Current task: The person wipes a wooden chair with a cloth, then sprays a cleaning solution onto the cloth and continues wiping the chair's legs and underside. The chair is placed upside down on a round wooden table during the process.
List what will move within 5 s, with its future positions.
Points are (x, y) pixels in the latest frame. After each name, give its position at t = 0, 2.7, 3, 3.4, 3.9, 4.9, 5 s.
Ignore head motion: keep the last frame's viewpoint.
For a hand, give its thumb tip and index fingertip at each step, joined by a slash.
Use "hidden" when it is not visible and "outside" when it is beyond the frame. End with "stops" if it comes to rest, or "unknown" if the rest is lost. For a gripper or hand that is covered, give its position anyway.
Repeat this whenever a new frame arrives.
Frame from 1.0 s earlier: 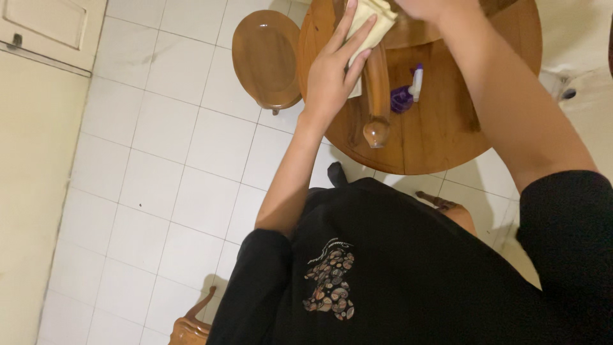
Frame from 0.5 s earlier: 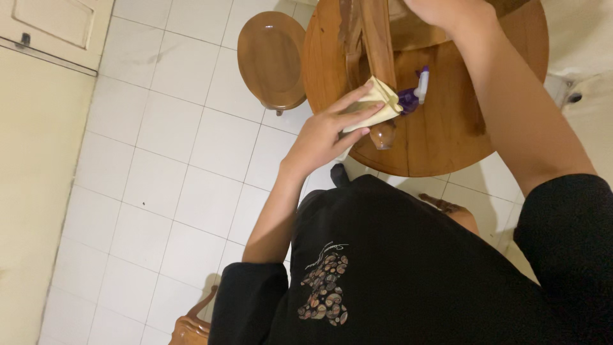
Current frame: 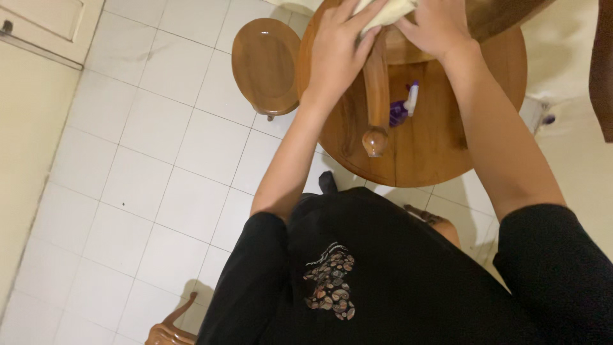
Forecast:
folded pale yellow cloth: (385, 13) (366, 23) (376, 21) (373, 47) (373, 22) (370, 58) (360, 45)
wooden chair with curved ball-foot legs: hidden hidden hidden (418, 29) (429, 35) (422, 47) (414, 51)
left hand: (377, 32)/outside (365, 2)/outside (371, 39)/(368, 7) (365, 59)/(361, 25) (375, 9)/outside (366, 74)/(370, 40) (368, 46)/(366, 21)

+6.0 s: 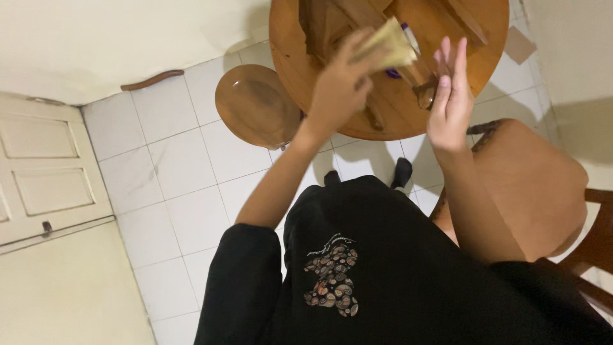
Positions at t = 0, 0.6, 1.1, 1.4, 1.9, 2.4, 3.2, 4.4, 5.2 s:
folded pale yellow cloth: (386, 48) (331, 23) (384, 35) (340, 39) (370, 59) (405, 81) (411, 58) (403, 70) (394, 60)
wooden chair with curved ball-foot legs: (359, 21) (356, 16) (348, 27) (356, 19) (368, 23) (354, 19) (345, 16) (341, 9) (337, 3)
left hand: (363, 74)/(387, 45) (327, 10)/outside (371, 72)/(378, 31) (334, 35)/(318, 2) (358, 26)/(359, 11) (382, 107)/(405, 71) (387, 93)/(419, 47) (383, 101)/(408, 57) (366, 96)/(395, 53)
right hand: (447, 76)/(464, 39) (427, 92)/(435, 61) (434, 89)/(442, 57) (437, 89)/(446, 58) (440, 92)/(447, 60) (435, 96)/(452, 70) (431, 103)/(444, 79) (431, 107)/(443, 82) (419, 111)/(442, 92)

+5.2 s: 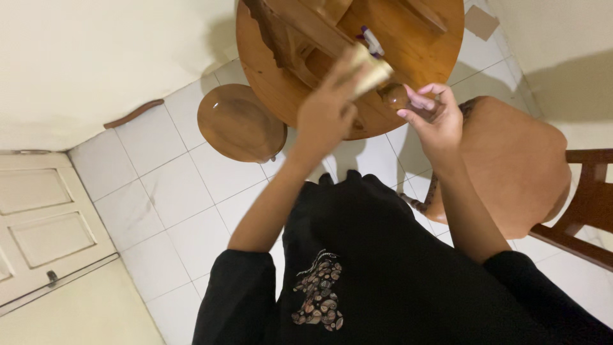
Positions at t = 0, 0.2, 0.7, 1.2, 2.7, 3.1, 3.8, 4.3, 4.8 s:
folded pale yellow cloth: (367, 71) (312, 12) (336, 61) (274, 20) (250, 20) (283, 27) outside (341, 60) (304, 39)
wooden chair with curved ball-foot legs: (306, 24) (310, 24) (286, 22) (292, 19) (275, 15) (284, 8) (287, 11) (290, 4) (280, 1)
left hand: (346, 107)/(366, 65) (306, 53)/(313, 5) (318, 93)/(336, 46) (265, 53)/(284, 5) (260, 66)/(260, 6) (293, 76)/(301, 19) (264, 38)/outside (324, 85)/(342, 40) (289, 66)/(308, 28)
right hand: (402, 113)/(421, 92) (403, 114)/(419, 94) (403, 115)/(409, 97) (400, 126)/(407, 111) (385, 126)/(393, 110) (385, 125)/(392, 109) (387, 118)/(395, 101) (383, 114)/(392, 97) (379, 107)/(387, 89)

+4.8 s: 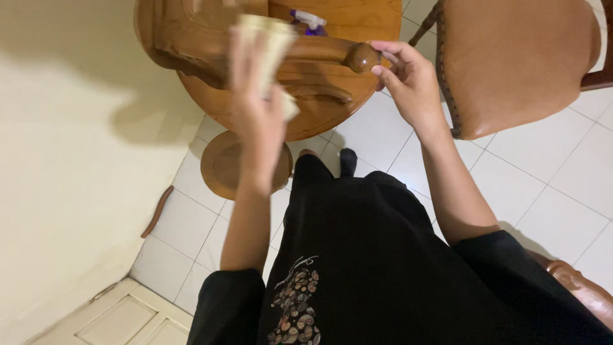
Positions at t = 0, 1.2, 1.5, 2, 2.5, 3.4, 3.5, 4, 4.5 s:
folded pale yellow cloth: (265, 53) (313, 60) (310, 41) (337, 62) (212, 40) (247, 42) (218, 47) (203, 33) (298, 39)
wooden chair with curved ball-foot legs: (225, 34) (227, 38) (232, 36) (232, 36) (236, 38) (232, 43) (232, 44) (233, 28) (221, 18)
left hand: (267, 85)/(263, 40) (312, 85)/(304, 42) (322, 81)/(309, 25) (335, 103)/(339, 47) (228, 71)/(204, 23) (258, 74)/(239, 34) (236, 71)/(211, 31) (235, 78)/(205, 17) (304, 82)/(304, 20)

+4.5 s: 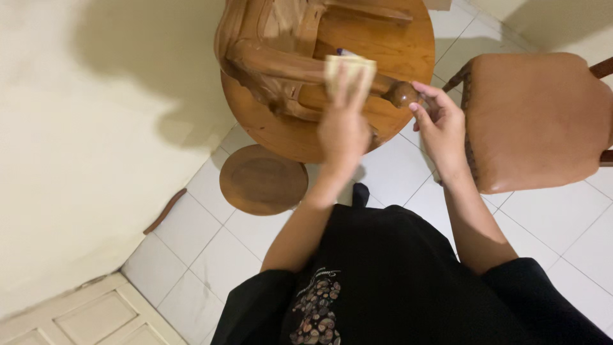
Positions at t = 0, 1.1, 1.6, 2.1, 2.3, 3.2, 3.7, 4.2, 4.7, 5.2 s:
folded pale yellow cloth: (350, 77) (300, 70) (338, 88) (255, 83) (304, 87) (266, 64) (358, 80) (245, 72) (311, 65) (324, 74)
wooden chair with curved ball-foot legs: (285, 50) (281, 48) (278, 57) (273, 68) (269, 63) (272, 63) (274, 69) (276, 66) (282, 66) (281, 64)
left hand: (347, 113)/(359, 63) (318, 93)/(310, 55) (334, 112)/(338, 78) (276, 99)/(254, 72) (319, 110)/(312, 80) (286, 85)/(272, 52) (360, 109)/(369, 72) (263, 87)/(244, 53) (319, 91)/(321, 51) (319, 100)/(328, 64)
right hand: (411, 103)/(414, 84) (406, 102)/(408, 83) (405, 100)/(407, 81) (401, 100)/(402, 81) (402, 98)/(404, 79) (405, 92)/(406, 72) stops

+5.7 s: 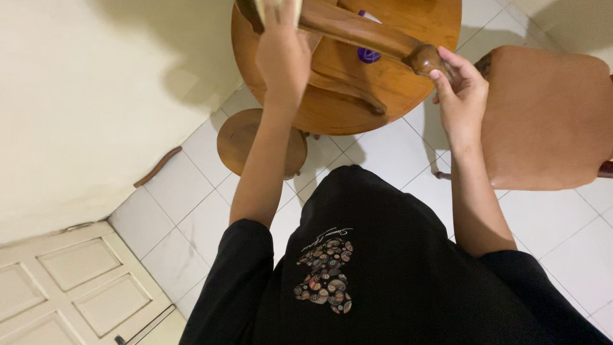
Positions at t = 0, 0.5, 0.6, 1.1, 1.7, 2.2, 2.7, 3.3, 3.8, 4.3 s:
folded pale yellow cloth: (279, 11) (396, 52) (395, 49) (276, 1) (324, 33) (263, 96) (266, 100) (225, 101) stops
wooden chair with curved ball-foot legs: (308, 17) (307, 15) (306, 12) (307, 12) (300, 18) (298, 25) (290, 14) (270, 18) (292, 31) (287, 20)
left hand: (294, 36)/outside (380, 89)/(404, 40) (367, 82)/(392, 40) (284, 38)/outside (355, 71)/(370, 37) (296, 111)/(279, 98) (295, 102)/(281, 100) (298, 70)/(284, 78) (308, 82)/(303, 84) (309, 77)/(310, 82)
right hand: (433, 72)/(440, 51) (434, 70)/(441, 47) (434, 69)/(441, 46) (434, 70)/(440, 47) (434, 68)/(442, 44) (432, 70)/(439, 48) (430, 77)/(434, 59) (300, 60)/outside (306, 46)/(299, 16) (300, 30)/outside

